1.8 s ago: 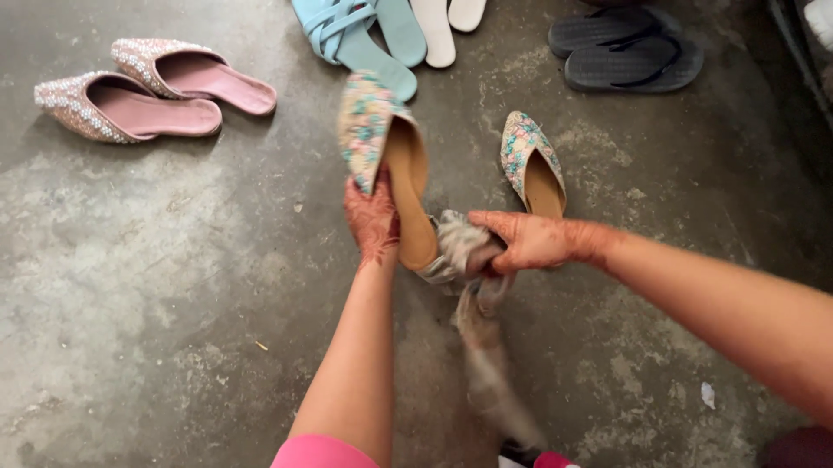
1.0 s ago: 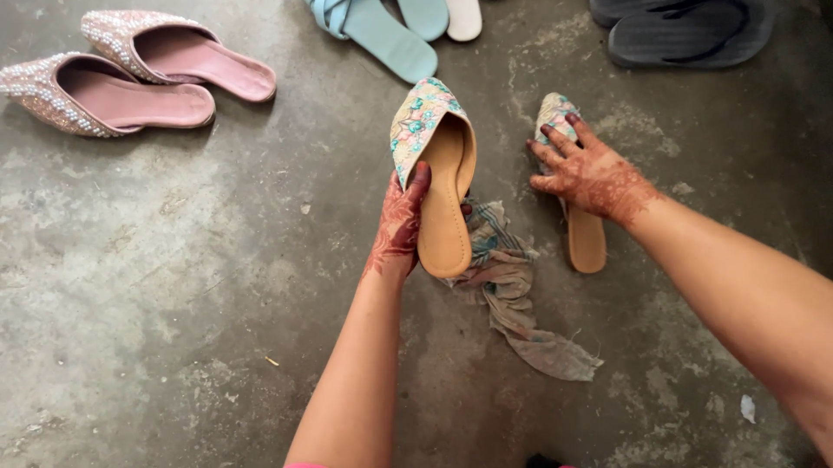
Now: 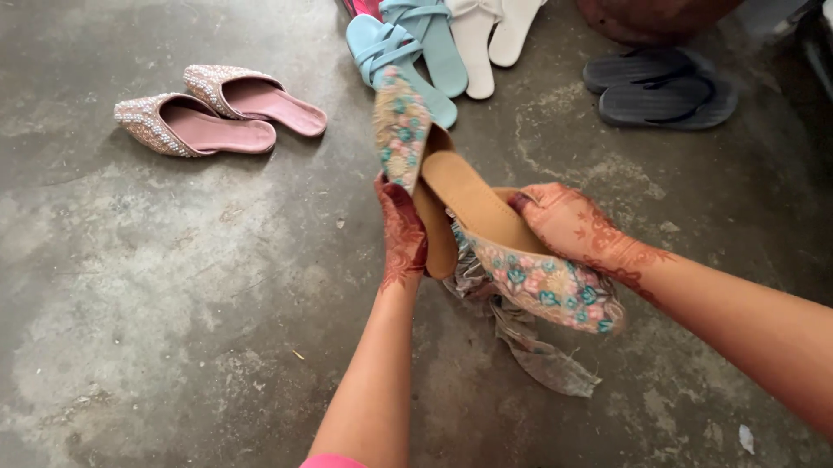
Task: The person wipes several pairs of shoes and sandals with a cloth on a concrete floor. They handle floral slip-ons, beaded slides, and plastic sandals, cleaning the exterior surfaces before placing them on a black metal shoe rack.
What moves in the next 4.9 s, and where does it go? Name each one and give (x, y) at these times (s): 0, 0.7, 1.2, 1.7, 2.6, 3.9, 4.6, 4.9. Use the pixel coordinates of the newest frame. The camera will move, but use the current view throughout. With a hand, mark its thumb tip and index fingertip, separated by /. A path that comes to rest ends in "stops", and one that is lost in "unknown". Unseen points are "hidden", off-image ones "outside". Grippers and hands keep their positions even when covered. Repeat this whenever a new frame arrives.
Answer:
floral embroidered slip-on: (414, 162) (448, 154) (425, 156) (466, 164) outside hidden hidden hidden
floral embroidered slip-on: (518, 244) (505, 230) (477, 228) (505, 223) (680, 94) hidden hidden hidden
left hand: (396, 183)/(395, 164) (407, 182)/(473, 171) (417, 173)/(438, 157) (474, 193)/(494, 187) (598, 63)/(596, 81) unknown
right hand: (509, 198)/(499, 200) (502, 167)/(525, 164) (484, 205)/(491, 157) (493, 200)/(516, 159) (735, 45)/(651, 54) unknown

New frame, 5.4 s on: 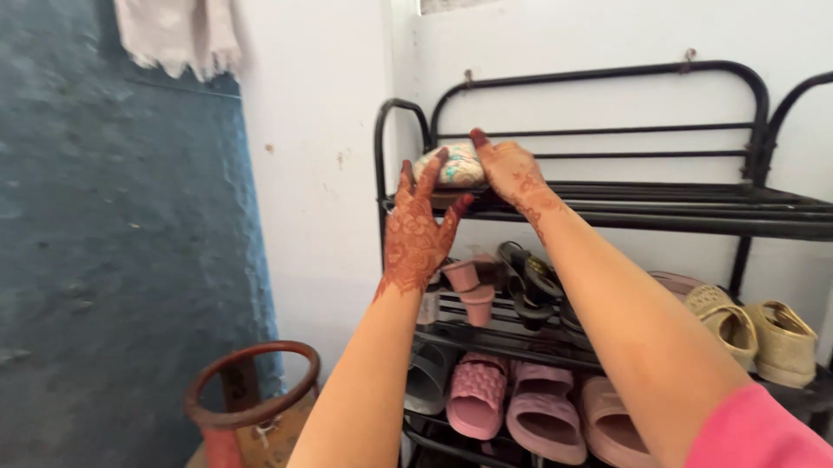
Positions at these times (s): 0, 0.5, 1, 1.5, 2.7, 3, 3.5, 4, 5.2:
floral embroidered slip-on: (452, 164) (442, 160) (422, 165) (427, 166) hidden hidden hidden hidden hidden
left hand: (476, 200)/(435, 147) (456, 181)/(424, 153) (416, 178)/(402, 162) (394, 201)/(358, 190) outside outside outside outside outside
right hand: (471, 131)/(485, 165) (482, 188)/(498, 208) (486, 185)/(500, 205) (459, 215)/(482, 183) outside outside outside outside outside

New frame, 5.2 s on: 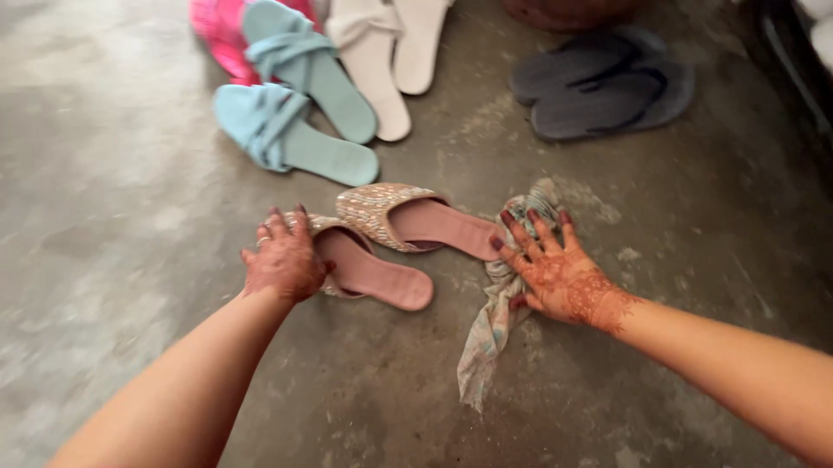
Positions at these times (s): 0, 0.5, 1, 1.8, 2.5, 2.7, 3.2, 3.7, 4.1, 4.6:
grey patterned cloth: (505, 286) (598, 187) (568, 269) (688, 234) (630, 219) (465, 285) (621, 293) (440, 382) (514, 228) (453, 428)
pink beaded slide: (351, 264) (500, 285) (531, 260) (567, 287) (597, 324) (580, 326) (531, 334) (508, 321) (514, 350) (503, 298)
left hand: (334, 263)/(301, 208) (458, 286)/(425, 237) (473, 291)/(476, 246) (485, 292)/(460, 247) (496, 304)/(483, 244) (501, 322)/(506, 271) (494, 230)/(496, 220) (469, 182)/(496, 211) (493, 206)/(522, 229) (488, 169)/(527, 214)
right hand: (518, 302)/(500, 234) (638, 192)/(629, 146) (586, 273)/(570, 251) (681, 250)/(696, 215) (628, 286)/(640, 233) (530, 327)/(512, 280) (636, 296)/(650, 246) (468, 401)/(452, 343) (513, 265)/(543, 223) (474, 387)/(470, 337)

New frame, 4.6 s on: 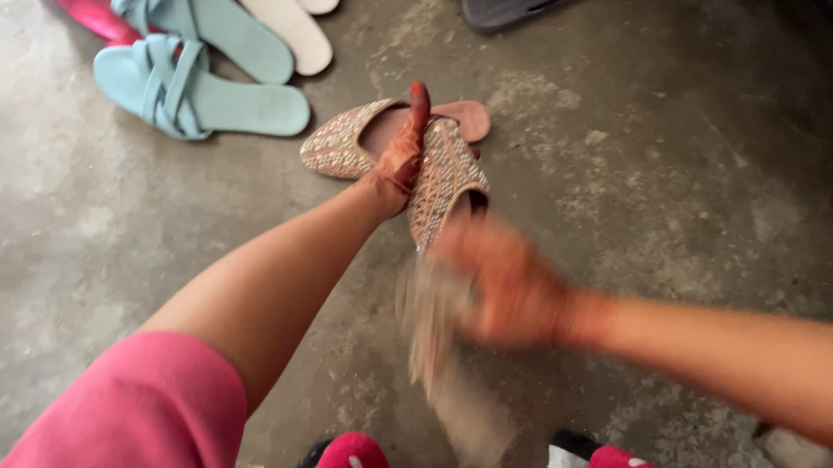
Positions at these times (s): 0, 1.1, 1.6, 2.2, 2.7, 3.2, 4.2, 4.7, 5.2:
grey patterned cloth: (442, 351) (474, 365) (489, 194) (541, 267) (467, 156) (537, 319) (473, 153) (514, 130) (513, 239)
pink beaded slide: (449, 202) (450, 276) (440, 294) (425, 315) stops
pink beaded slide: (388, 135) (388, 135) (388, 135) (475, 175) (469, 192) (483, 193) (490, 231) (499, 229) (491, 214)
left hand: (421, 86)/(477, 126) (449, 212)/(449, 176) (426, 285)/(448, 249) (460, 193)/(442, 123) (449, 193)/(445, 122) (445, 190)/(453, 122) (469, 207)/(468, 187) (478, 212)/(456, 199) (465, 194)/(462, 197)
right hand: (450, 304)/(432, 254) (512, 352)/(481, 330) (508, 199)/(515, 175) (578, 251)/(549, 219) (465, 209)/(458, 170) (564, 321)/(516, 283) (521, 175)/(486, 155) (569, 149)/(539, 128) (550, 249)/(536, 216)

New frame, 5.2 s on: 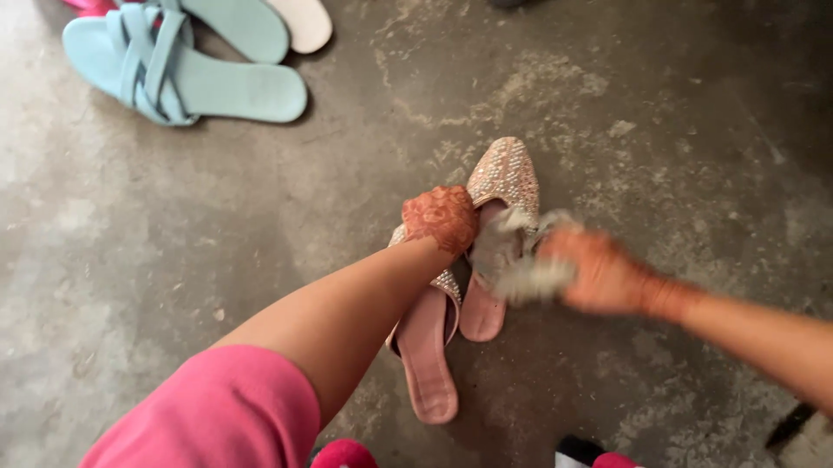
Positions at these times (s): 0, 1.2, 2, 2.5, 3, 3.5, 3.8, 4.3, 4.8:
grey patterned cloth: (518, 257) (701, 68) (554, 140) (599, 100) (685, 20) (617, 23) (563, 315) (586, 210) (609, 293)
pink beaded slide: (496, 234) (588, 159) (555, 124) (529, 188) (550, 201) (522, 199) (496, 128) (477, 120) (492, 122)
left hand: (466, 209)/(463, 212) (586, 64)/(632, 134) (574, 93)/(600, 77) (598, 111)/(579, 78) (564, 129)/(576, 163) (534, 117)/(559, 136) (487, 67)/(545, 88) (434, 28)/(527, 54) (462, 20)/(537, 42)
right hand: (558, 268)/(542, 233) (697, 66)/(715, 21) (542, 241)/(562, 137) (589, 172)/(638, 95) (653, 72)/outside (616, 121)/(646, 40) (589, 276)/(572, 185) (644, 193)/(611, 157) (609, 214)/(600, 171)

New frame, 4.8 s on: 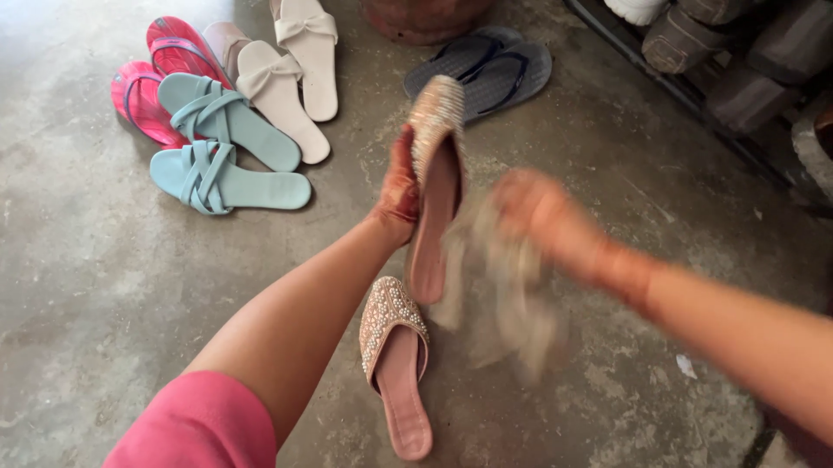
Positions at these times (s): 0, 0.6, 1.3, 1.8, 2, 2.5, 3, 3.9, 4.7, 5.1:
grey patterned cloth: (501, 279) (542, 157) (506, 178) (504, 195) (501, 337) (497, 120) (474, 198) (488, 192) (503, 107) (486, 214)
pink beaded slide: (435, 186) (469, 193) (460, 202) (471, 207) (439, 210) (480, 232) (451, 220) (456, 244) (449, 228) (453, 215)
left hand: (406, 129)/(454, 138) (434, 123)/(478, 131) (431, 129)/(487, 143) (443, 148)/(481, 154) (439, 153)/(446, 163) (496, 187)/(506, 193) (450, 152)/(482, 167) (476, 181)/(477, 183) (499, 201)/(462, 154) (462, 147)/(462, 165)
right hand: (495, 232)/(484, 206) (532, 139)/(543, 118) (497, 216)/(496, 179) (501, 197)/(503, 171) (505, 301)/(483, 282) (534, 137)/(533, 103) (469, 199)/(479, 174) (485, 150)/(488, 129) (539, 154)/(541, 116) (488, 196)/(493, 171)

